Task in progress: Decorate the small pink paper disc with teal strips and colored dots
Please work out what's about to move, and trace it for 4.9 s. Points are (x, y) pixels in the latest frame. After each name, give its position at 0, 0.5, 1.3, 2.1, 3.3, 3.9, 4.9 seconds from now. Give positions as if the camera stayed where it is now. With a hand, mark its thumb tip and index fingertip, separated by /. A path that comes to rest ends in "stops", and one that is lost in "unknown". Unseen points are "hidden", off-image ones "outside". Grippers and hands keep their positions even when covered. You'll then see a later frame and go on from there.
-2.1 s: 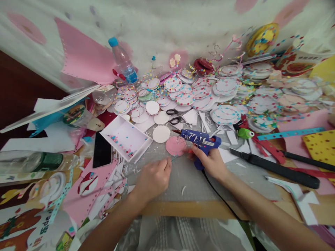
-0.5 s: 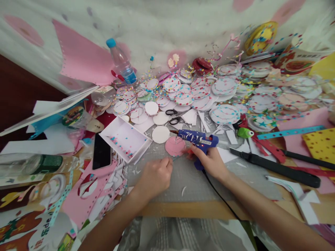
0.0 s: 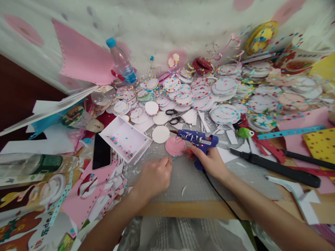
teal tweezers: (173, 158) (172, 159) (173, 161) hidden hidden (122, 180) hidden
left hand: (167, 166)/(171, 162) (166, 165)/(169, 166) (170, 167)/(172, 164) (168, 165)/(169, 162) (167, 164)/(170, 163) (127, 175)/(131, 164) (120, 145)/(125, 149)
right hand: (189, 145)/(189, 152) (189, 145)/(189, 153) (190, 144)/(188, 152) (190, 145)/(187, 151) (189, 145)/(187, 152) (194, 149)/(195, 160) (193, 147)/(196, 158)

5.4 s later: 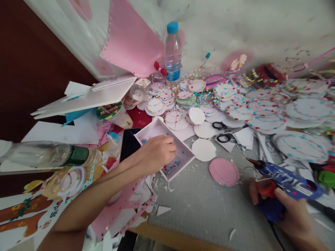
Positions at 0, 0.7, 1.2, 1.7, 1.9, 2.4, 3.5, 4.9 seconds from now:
blue hot glue gun: (289, 183) (288, 182) (286, 180) (310, 186) (324, 197) (292, 194) (287, 197) (286, 197)
teal tweezers: hidden hidden (164, 166) (224, 204) (223, 203) stops
left hand: (173, 153)/(172, 159) (178, 154)/(173, 160) (175, 163)/(183, 164) (232, 211)/(225, 201) (233, 210)/(223, 199) (231, 205)/(221, 196) (232, 206)/(222, 197) (233, 207)/(222, 198)
right hand: (268, 185)/(263, 198) (270, 187)/(264, 199) (270, 184)/(266, 197) (294, 194)/(271, 192) (313, 210)/(290, 212) (295, 211)/(277, 217) (291, 214)/(277, 219) (291, 215)/(277, 219)

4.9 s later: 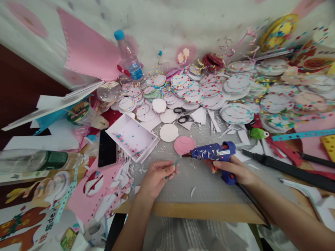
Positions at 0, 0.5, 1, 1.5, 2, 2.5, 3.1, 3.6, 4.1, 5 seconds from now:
blue hot glue gun: (215, 152) (217, 149) (231, 137) (220, 144) (219, 144) (219, 143) (219, 143) (216, 145) (212, 146) (212, 147)
teal tweezers: (174, 166) (175, 165) (178, 166) (176, 167) (179, 164) (180, 162) stops
tiny teal bead: (181, 156) (181, 155) (185, 157) (190, 160) (190, 156) hidden hidden hidden hidden hidden
left hand: (177, 168)/(175, 165) (176, 168)/(175, 165) (179, 168)/(179, 166) (179, 167)/(182, 165) (182, 165)/(184, 164) (183, 164)/(185, 163) stops
right hand: (213, 162)/(213, 170) (215, 160)/(214, 169) (227, 143)/(215, 156) (214, 152)/(201, 153) (213, 151)/(202, 156) (213, 151)/(198, 150) (212, 151)/(199, 151) (209, 152)/(198, 153) (205, 155)/(199, 157) (205, 155)/(199, 157)

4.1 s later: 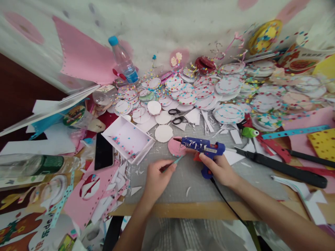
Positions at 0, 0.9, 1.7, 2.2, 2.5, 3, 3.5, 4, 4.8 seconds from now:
blue hot glue gun: (205, 146) (205, 147) (204, 146) (203, 146) (204, 146) (213, 140) (214, 140) (223, 146) (215, 159)
teal tweezers: (174, 162) (175, 162) (176, 164) (175, 165) (174, 166) (177, 162) (177, 161) (174, 173) (164, 187)
left hand: (175, 164)/(177, 164) (177, 163)/(179, 162) (176, 166)/(179, 163) (176, 166)/(179, 163) (175, 167)/(178, 163) (176, 165)/(179, 162) (175, 164)/(178, 161) (174, 173)/(178, 168) (168, 190)/(165, 188)
right hand: (199, 155)/(193, 157) (198, 155)/(194, 157) (198, 153)/(193, 157) (197, 155)/(191, 155) (199, 154)/(192, 156) (209, 145)/(199, 153) (209, 145)/(200, 154) (218, 155)/(208, 160) (217, 177)/(222, 163)

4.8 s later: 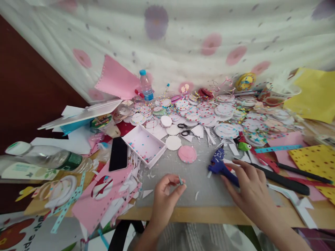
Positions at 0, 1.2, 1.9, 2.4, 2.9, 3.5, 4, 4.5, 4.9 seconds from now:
teal tweezers: (180, 182) (149, 137) (146, 143) (178, 147) (213, 188) (215, 186) (214, 185) (214, 181) (222, 177)
right hand: (223, 177)/(226, 165) (150, 138)/(150, 138) (149, 142)/(151, 147) (171, 148)/(173, 150) (207, 187)/(206, 187) (211, 185)/(208, 186) (209, 183)/(207, 185) (210, 180)/(208, 181) (214, 177)/(213, 175)

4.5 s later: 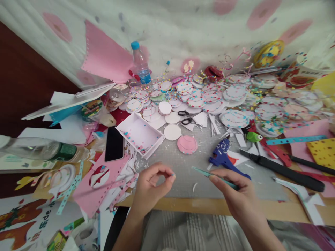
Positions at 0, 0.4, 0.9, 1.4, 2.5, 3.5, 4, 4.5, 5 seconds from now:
teal tweezers: (214, 177) (223, 174) (206, 172) (187, 171) (192, 176) (194, 176) (201, 174) (200, 174) (196, 175)
shallow white box of beads: (140, 135) (140, 135) (145, 140) (162, 148) (170, 153) (172, 155) (174, 155) stops
left hand: (173, 175)/(172, 178) (136, 165)/(135, 161) (144, 174)/(155, 169) (160, 188)/(171, 181) (167, 190)/(177, 183) (173, 192)/(181, 185) (172, 191)/(181, 185) (174, 193)/(181, 186) (177, 195)/(182, 188)
right hand: (209, 176)/(207, 176) (214, 174)/(213, 171) (197, 170)/(192, 164) (190, 174)/(189, 177) (195, 178)/(191, 178) (193, 174)/(192, 177) (199, 173)/(197, 173) (197, 171)/(194, 172) (196, 170)/(191, 173)

